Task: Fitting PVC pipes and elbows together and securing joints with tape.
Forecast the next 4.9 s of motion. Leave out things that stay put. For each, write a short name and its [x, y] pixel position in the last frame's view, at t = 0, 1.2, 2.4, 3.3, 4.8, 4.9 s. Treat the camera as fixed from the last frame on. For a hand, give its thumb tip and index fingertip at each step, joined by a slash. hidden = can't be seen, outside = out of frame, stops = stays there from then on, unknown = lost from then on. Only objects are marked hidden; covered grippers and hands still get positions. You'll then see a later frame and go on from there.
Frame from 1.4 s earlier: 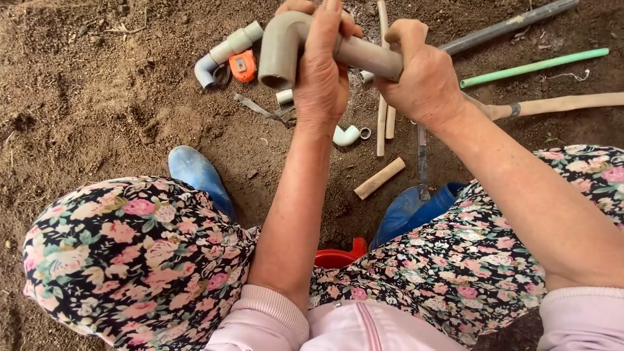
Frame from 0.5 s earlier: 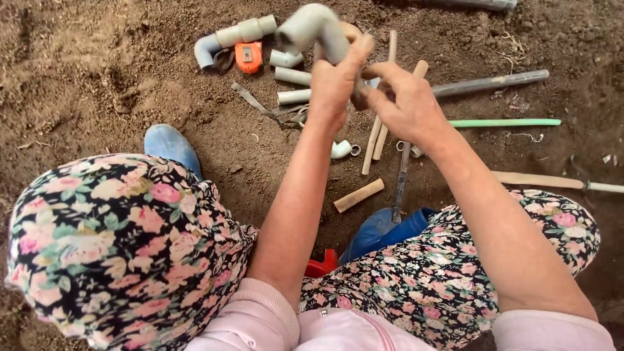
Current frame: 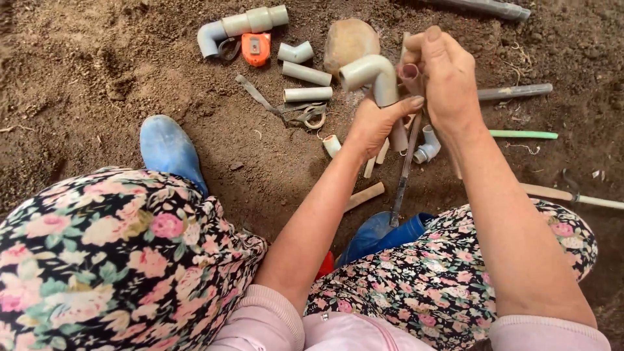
gray PVC elbow with short pipe: [383, 80] [337, 79] [274, 75] [297, 88] stops
long taped hose and pipe assembly: [539, 192] [540, 145] [495, 139] [495, 139] [597, 181] [608, 181]
gray pipe with bluish elbow: [215, 32] [215, 32] [215, 32] [225, 62] hidden [389, 84]
gray stepped PVC reducer coupling: [263, 19] [263, 19] [276, 27] [331, 126] [402, 22] [393, 23]
left hand: [421, 101]/[408, 82] [380, 79]/[375, 77] [285, 94]/[284, 98] [246, 60]/[262, 70] [391, 59]/[399, 12] [378, 57]/[395, 7]
right hand: [431, 27]/[407, 48] [459, 117]/[463, 100] [312, 33]/[283, 5] [342, 147]/[343, 136] [475, 79]/[474, 56] [479, 80]/[474, 57]

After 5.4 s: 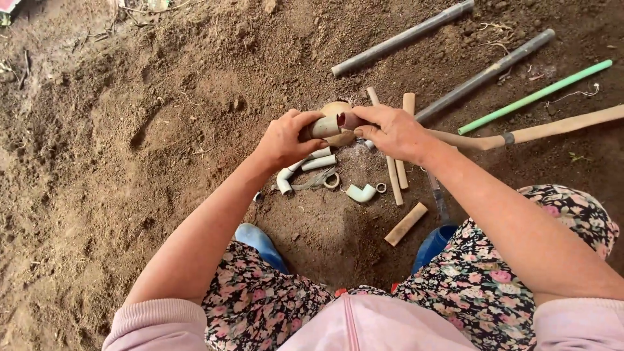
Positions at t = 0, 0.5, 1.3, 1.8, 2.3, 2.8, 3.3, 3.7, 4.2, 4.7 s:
long taped hose and pipe assembly: [575, 122] [574, 126] [572, 127] [574, 118] [570, 114] [577, 105] outside [523, 92] [339, 155] [295, 150]
gray stepped PVC reducer coupling: [323, 127] [319, 134] [325, 144] [337, 141] [341, 143] [268, 167] [234, 183] [154, 170] [173, 210] hidden
left hand: [323, 147]/[323, 116] [313, 152]/[319, 122] [316, 157]/[322, 132] [328, 157]/[330, 134] [330, 160]/[325, 142] [356, 163]/[342, 154] [338, 177]/[317, 172] [236, 167]/[224, 164] [265, 191]/[262, 149] [232, 170]/[234, 161]
right hand: [349, 129]/[344, 113] [348, 137]/[341, 140] [345, 152]/[337, 141] [368, 152]/[367, 150] [378, 160]/[377, 143] [366, 158]/[362, 145] [552, 91]/[611, 89] [500, 87]/[505, 85] [308, 166]/[313, 163] [383, 130]/[369, 138]

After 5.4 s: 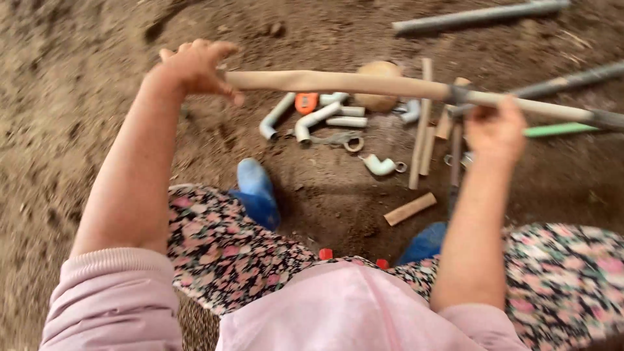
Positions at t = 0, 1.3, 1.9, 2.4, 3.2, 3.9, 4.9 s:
long taped hose and pipe assembly: [336, 83] [293, 110] [272, 108] [279, 122] [282, 121] stops
left hand: [244, 104]/[240, 47] [213, 100]/[210, 85] [364, 136]/[364, 148] [369, 121]/[371, 126] [361, 116]/[370, 125] [369, 118]/[376, 124] [380, 120]/[371, 114]
right hand: [503, 95]/[502, 99] [415, 119]/[415, 122] [410, 114]/[416, 114] [411, 128]/[413, 129] [387, 132]/[388, 129] [394, 105]/[389, 108] [380, 137]/[376, 118]

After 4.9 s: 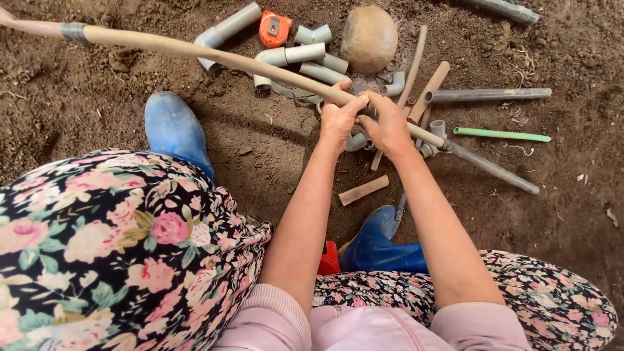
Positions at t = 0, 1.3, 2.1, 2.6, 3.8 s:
long taped hose and pipe assembly: [234, 60] [275, 27] [275, 25] [274, 29] [229, 48]
left hand: [367, 97]/[351, 84] [372, 105]/[370, 109] [386, 103]/[380, 112] [377, 113]/[373, 96] [343, 81]/[352, 101]
right hand: [360, 117]/[361, 92] [381, 108]/[381, 86] [381, 101]/[381, 86] [383, 109]/[380, 89] [351, 114]/[351, 98]

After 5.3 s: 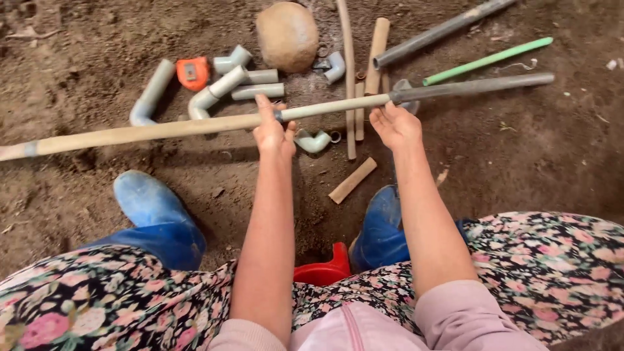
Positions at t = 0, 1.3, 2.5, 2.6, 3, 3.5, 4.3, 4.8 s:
long knife with dark handle: [390, 136] [390, 136] [390, 136] [390, 136] [390, 136] [385, 122] [390, 130] [386, 127]
short tan hose piece: [353, 180] [353, 180] [353, 180] [353, 180] [353, 180] [353, 180] [353, 180] [346, 192]
left hand: [258, 96]/[276, 112] [260, 89]/[277, 104] [269, 92]/[282, 111] [270, 98]/[281, 118] [272, 100]/[287, 110] stops
right hand: [387, 103]/[384, 105] [401, 104]/[395, 107] [290, 127]/[283, 104] [289, 124]/[285, 102] [273, 87]/[277, 52] [379, 143]/[392, 130] [396, 148]/[413, 134] [355, 169]/[372, 155]

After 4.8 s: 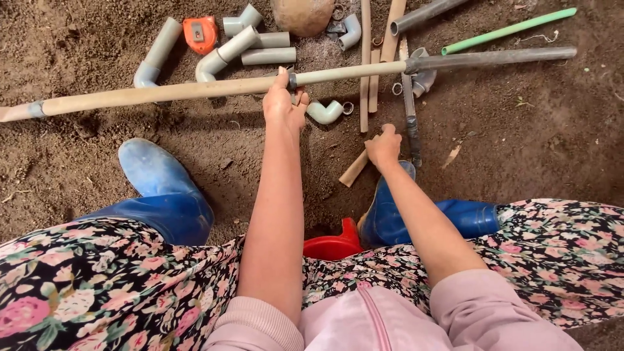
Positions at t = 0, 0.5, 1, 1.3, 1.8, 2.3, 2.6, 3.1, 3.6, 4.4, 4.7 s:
long taped hose and pipe assembly: [168, 94] [171, 95] [176, 92] [184, 86] [181, 82] [179, 89] [177, 88] [179, 94] [145, 55] [152, 29] outside
short tan hose piece: [357, 167] [366, 156] stops
left hand: [281, 69]/[285, 81] [284, 73]/[289, 87] [287, 70]/[292, 84] [300, 89]/[303, 90] [304, 86]/[306, 88] [302, 80]/[310, 89] [294, 73]/[305, 86] [295, 94]/[287, 89] [291, 91]/[279, 87] [375, 35]/outside [391, 40]/[385, 30]
right hand: [366, 143]/[385, 129] [349, 99]/[350, 83] [306, 96]/[296, 74] [313, 82]/[302, 68] [310, 78]/[300, 68] [312, 90]/[302, 76] [302, 84]/[295, 71] [300, 79]/[295, 74] [327, 58]/[314, 53] [375, 30]/[366, 33] [382, 21]/[374, 24]

